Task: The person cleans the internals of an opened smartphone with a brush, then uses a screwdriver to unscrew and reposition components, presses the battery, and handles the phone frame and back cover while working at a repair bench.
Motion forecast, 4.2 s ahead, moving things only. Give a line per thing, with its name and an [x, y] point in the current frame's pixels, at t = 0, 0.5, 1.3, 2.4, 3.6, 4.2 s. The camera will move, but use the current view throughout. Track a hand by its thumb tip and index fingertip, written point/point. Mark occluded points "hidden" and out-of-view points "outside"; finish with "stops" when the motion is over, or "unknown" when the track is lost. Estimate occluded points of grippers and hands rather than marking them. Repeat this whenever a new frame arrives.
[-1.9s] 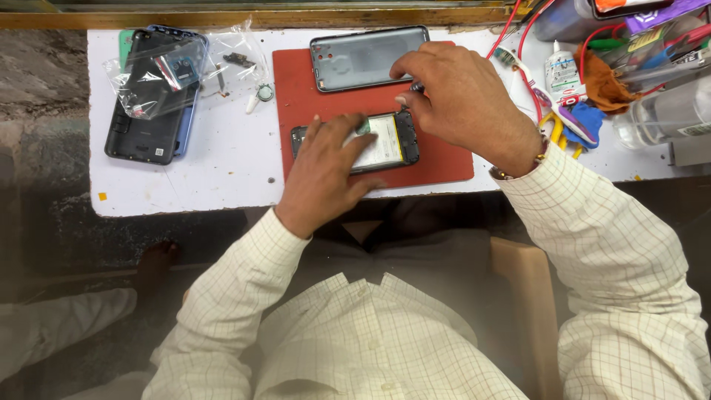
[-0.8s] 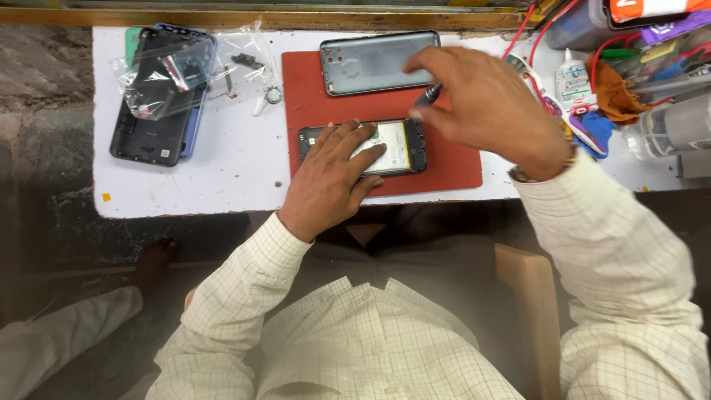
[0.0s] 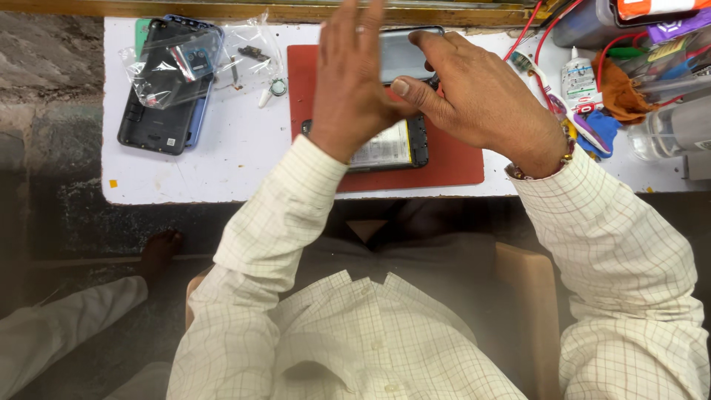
silver precision screwdriver: [433, 82] [437, 79] [437, 85] [440, 85] [436, 89] [448, 90]
left hand: [421, 88]/outside [421, 72]/outside [364, 181]/[351, 142] [384, 208]/[370, 172] [316, 160]/[301, 138] [313, 161]/[302, 140]
right hand: [397, 85]/[418, 36] [401, 80]/[427, 43] [418, 90]/[427, 66] [420, 104]/[426, 59] [415, 91]/[422, 65] [425, 106]/[428, 81]

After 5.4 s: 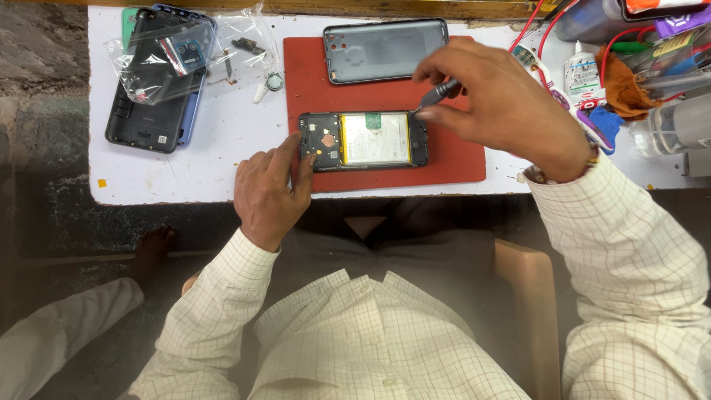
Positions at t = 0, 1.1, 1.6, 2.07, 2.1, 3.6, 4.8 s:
silver precision screwdriver: [441, 91] [432, 85] [443, 99] [482, 96] [486, 97] [487, 117] [501, 116]
left hand: [310, 156]/[297, 134] [311, 155]/[298, 134] [311, 157]/[298, 133] [325, 163]/[301, 133] [330, 165]/[303, 134] [404, 176]/[385, 107] [401, 174]/[388, 110]
right hand: [425, 116]/[425, 81] [418, 83]/[434, 68] [445, 106]/[431, 96] [472, 102]/[477, 83] [476, 102]/[482, 83] [470, 119]/[481, 106] [422, 165]/[428, 159]

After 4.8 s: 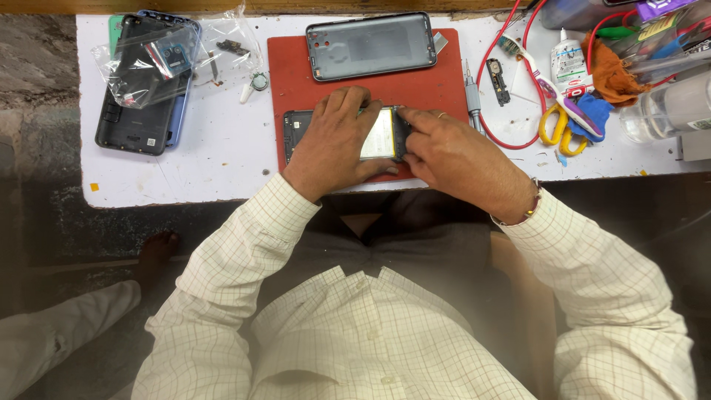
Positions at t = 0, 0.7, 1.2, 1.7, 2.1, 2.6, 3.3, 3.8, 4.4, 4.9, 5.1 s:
small flat metal blade: [440, 42] [440, 42] [438, 41] [439, 53] [440, 55] [456, 94] [407, 162] stops
left hand: [392, 170]/[377, 106] [396, 176]/[378, 105] [395, 174]/[375, 105] [395, 174]/[378, 104] [395, 175]/[378, 104] [396, 175]/[379, 107] [399, 167]/[356, 100] [397, 178]/[360, 112] [332, 161]/[281, 117] [327, 165]/[284, 120] [330, 166]/[296, 127]
right hand: [412, 160]/[417, 153] [499, 129]/[506, 120] [435, 69]/[434, 37] [429, 62]/[432, 39] [426, 66]/[441, 49] [454, 96]/[454, 80] [423, 168]/[418, 158] [420, 171]/[414, 160] [422, 165]/[416, 154] stops

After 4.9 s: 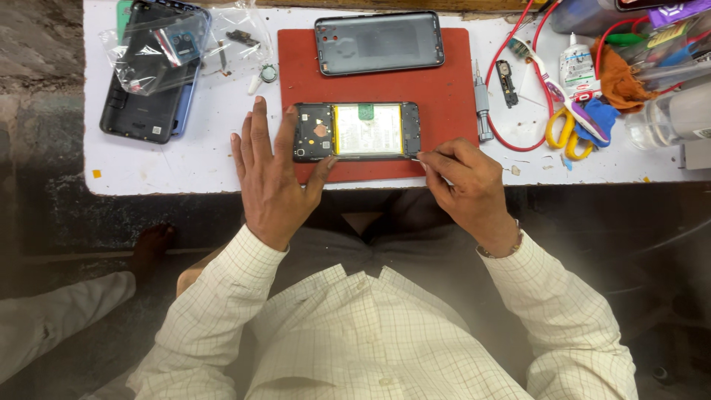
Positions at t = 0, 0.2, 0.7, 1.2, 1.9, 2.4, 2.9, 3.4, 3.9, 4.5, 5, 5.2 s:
left hand: [332, 161]/[290, 114] [335, 163]/[301, 121] [413, 186]/[400, 112] [407, 187]/[387, 107] [409, 179]/[389, 110] [401, 161]/[390, 111] stops

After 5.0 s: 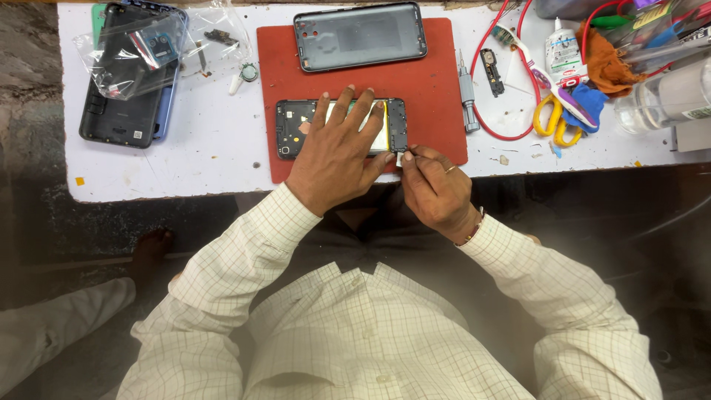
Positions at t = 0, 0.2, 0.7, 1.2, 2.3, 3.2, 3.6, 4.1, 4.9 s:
silver precision screwdriver: [467, 93] [467, 93] [467, 93] [471, 93] [436, 94] [416, 70] [405, 69] [409, 68] [436, 118]
small flat metal blade: [400, 159] [402, 157] [456, 75] [449, 71] stops
left hand: [391, 155]/[376, 108] [392, 151]/[377, 105] [393, 152]/[375, 105] [394, 156]/[378, 108] [400, 159]/[382, 109] stops
right hand: [408, 158]/[407, 151] [409, 153]/[409, 148] [448, 68]/[455, 55] [473, 90]/[480, 83] [450, 103]/[441, 85] [400, 82]/[404, 52] [395, 93]/[389, 61] [396, 92]/[404, 50] [405, 133]/[424, 99]

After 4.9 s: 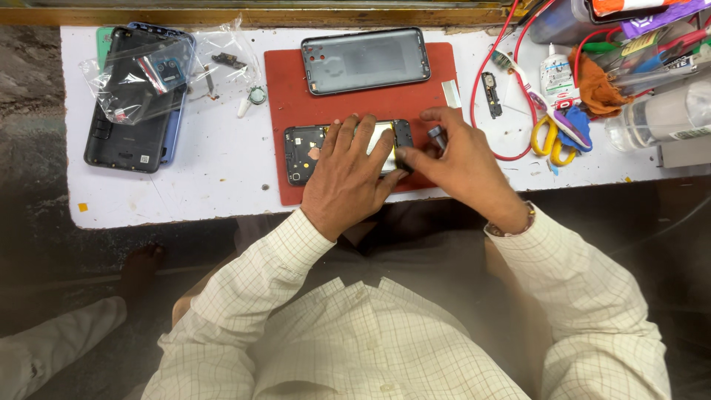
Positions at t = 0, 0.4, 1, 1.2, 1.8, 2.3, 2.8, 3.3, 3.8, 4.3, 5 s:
silver precision screwdriver: [438, 138] [432, 143] [379, 119] [363, 120] [382, 100] [451, 140] [407, 161] [437, 167] [418, 179] [414, 183] [413, 193]
small black phone speaker cover: [404, 140] [410, 137] [357, 98] [349, 93] [360, 81] [431, 126] [403, 134] [399, 145] [397, 146] [398, 141] [396, 140]
left hand: [402, 173]/[389, 131] [400, 176]/[390, 129] [334, 88]/[345, 98] [330, 88]/[334, 96] [294, 64]/[286, 69] [295, 63]/[293, 63] [388, 177]/[398, 116] [394, 175]/[397, 122] [385, 178]/[394, 132] [389, 185]/[393, 138] [389, 193]/[391, 156]
right hand: [407, 151]/[424, 118] [404, 154]/[412, 129] [369, 125]/[367, 87] [366, 122]/[352, 79] [368, 106]/[367, 69] [419, 145]/[434, 119] [388, 154]/[408, 149] [409, 169]/[406, 144] [420, 178]/[402, 150] [408, 184]/[402, 154] [423, 190]/[403, 159]

